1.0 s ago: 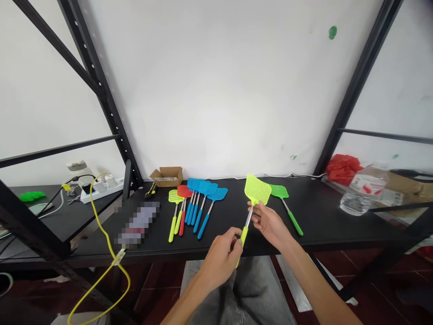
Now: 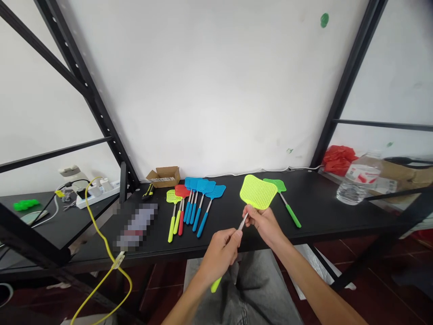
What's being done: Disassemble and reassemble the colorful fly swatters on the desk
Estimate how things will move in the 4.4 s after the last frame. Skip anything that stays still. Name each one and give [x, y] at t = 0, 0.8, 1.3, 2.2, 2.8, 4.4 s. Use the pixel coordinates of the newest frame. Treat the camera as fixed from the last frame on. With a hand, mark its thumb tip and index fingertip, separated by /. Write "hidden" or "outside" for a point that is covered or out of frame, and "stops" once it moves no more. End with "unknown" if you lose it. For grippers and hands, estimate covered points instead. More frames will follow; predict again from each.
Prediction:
yellow-green telescopic fly swatter: [244, 222] [242, 219] [249, 215] [269, 222] [251, 204] [231, 214]
left hand: [240, 231]/[235, 249] [241, 231]/[241, 247] [241, 234]/[233, 251] [240, 246]/[231, 261] [240, 236]/[233, 251] [193, 254]/[195, 242]
right hand: [248, 205]/[246, 212] [239, 216]/[235, 226] [252, 201]/[248, 214] [308, 184]/[306, 190] [244, 207]/[239, 217] [278, 186]/[272, 192]

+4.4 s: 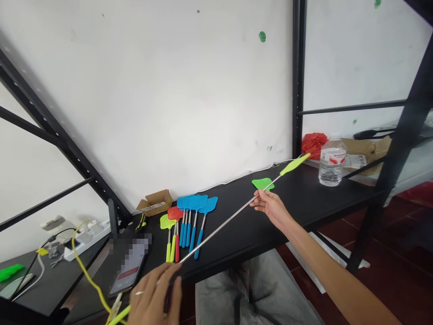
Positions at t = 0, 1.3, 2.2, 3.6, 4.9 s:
yellow-green telescopic fly swatter: [220, 227] [202, 219] [196, 225] [187, 235] [216, 233]
left hand: [187, 281]/[189, 267] [158, 235]/[162, 241] [159, 233]/[162, 239] [107, 256]/[113, 264] [191, 235]/[203, 253]
right hand: [258, 189]/[255, 195] [262, 191]/[259, 194] [268, 189]/[260, 196] [295, 180]/[281, 188] [261, 204]/[247, 214]

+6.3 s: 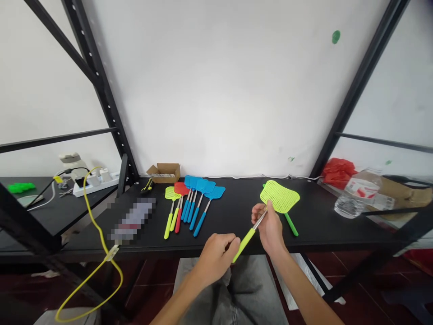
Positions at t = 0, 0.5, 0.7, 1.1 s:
yellow-green telescopic fly swatter: [262, 218] [252, 224] [255, 219] [239, 208]
left hand: [240, 238]/[229, 255] [241, 257]/[233, 258] [239, 257]/[232, 257] [237, 236]/[239, 243]
right hand: [267, 201]/[256, 209] [255, 207]/[249, 213] [258, 203]/[253, 208] [232, 225]/[227, 229]

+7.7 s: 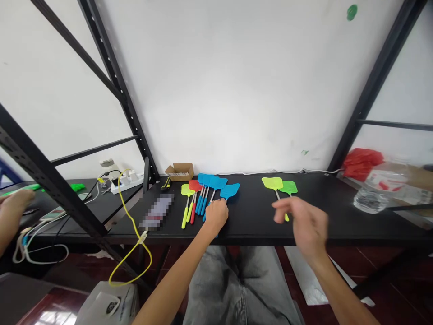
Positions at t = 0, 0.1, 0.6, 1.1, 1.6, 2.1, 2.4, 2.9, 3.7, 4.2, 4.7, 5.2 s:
blue telescopic fly swatter: [223, 202] [232, 203] [244, 225] [241, 226] [245, 226] [256, 222] [251, 217] [250, 219] [254, 217] [252, 214] stops
left hand: [224, 205]/[225, 206] [227, 207]/[229, 204] [247, 225]/[251, 225] [241, 225]/[244, 238] [241, 229]/[240, 241] [244, 235]/[246, 243] [243, 228]/[244, 243] [241, 228]/[239, 240] [234, 227]/[229, 239] [237, 227]/[234, 239] stops
right hand: [288, 205]/[272, 208] [266, 203]/[257, 210] [244, 217]/[238, 219] [241, 221]/[239, 224] [246, 213]/[244, 218] [272, 199]/[269, 205] [244, 216]/[240, 225] [251, 209]/[242, 220] [284, 193]/[279, 201] [246, 211]/[240, 221] [249, 209]/[242, 220] [253, 206]/[246, 216]

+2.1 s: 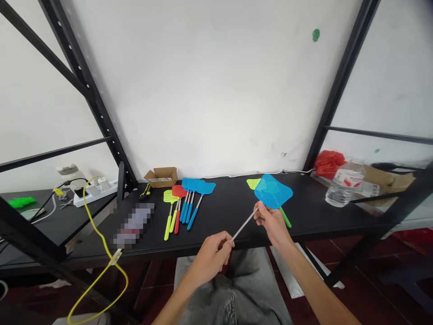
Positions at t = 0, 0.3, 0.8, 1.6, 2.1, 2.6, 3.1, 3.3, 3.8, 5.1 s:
blue telescopic fly swatter: [244, 226] [238, 222] [237, 223] [241, 220] [239, 218] [238, 218] [237, 220] [237, 219] [242, 219] [242, 215]
left hand: [232, 242]/[235, 250] [231, 235]/[232, 250] [229, 234]/[227, 248] [222, 234]/[217, 248] [225, 234]/[222, 247] stops
right hand: [258, 201]/[255, 207] [232, 222]/[228, 232] [238, 213]/[230, 226] [269, 194]/[264, 203] [233, 217]/[228, 227] [236, 214]/[229, 226] [240, 210]/[234, 220] [243, 208]/[236, 218] [262, 198]/[257, 205] [240, 211]/[233, 222]

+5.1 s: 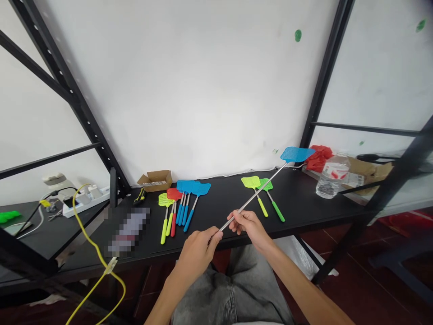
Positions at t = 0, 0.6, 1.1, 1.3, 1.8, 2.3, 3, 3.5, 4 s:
blue telescopic fly swatter: [237, 213] [240, 213] [236, 215] [227, 219] [215, 219] [210, 225] [201, 232] [203, 230] [202, 211]
left hand: [219, 233]/[217, 246] [215, 237]/[209, 251] [207, 239]/[193, 253] [189, 246]/[176, 260] [174, 244]/[170, 247] [184, 245]/[177, 253] [162, 263]/[159, 261] [166, 253]/[162, 259] [179, 226]/[178, 223]
right hand: [234, 210]/[228, 221] [259, 193]/[254, 200] [264, 191]/[258, 198] [271, 188]/[266, 193] [268, 189]/[262, 194] [242, 206]/[234, 209] [250, 198]/[243, 201] [267, 190]/[258, 192] [282, 189]/[277, 195]

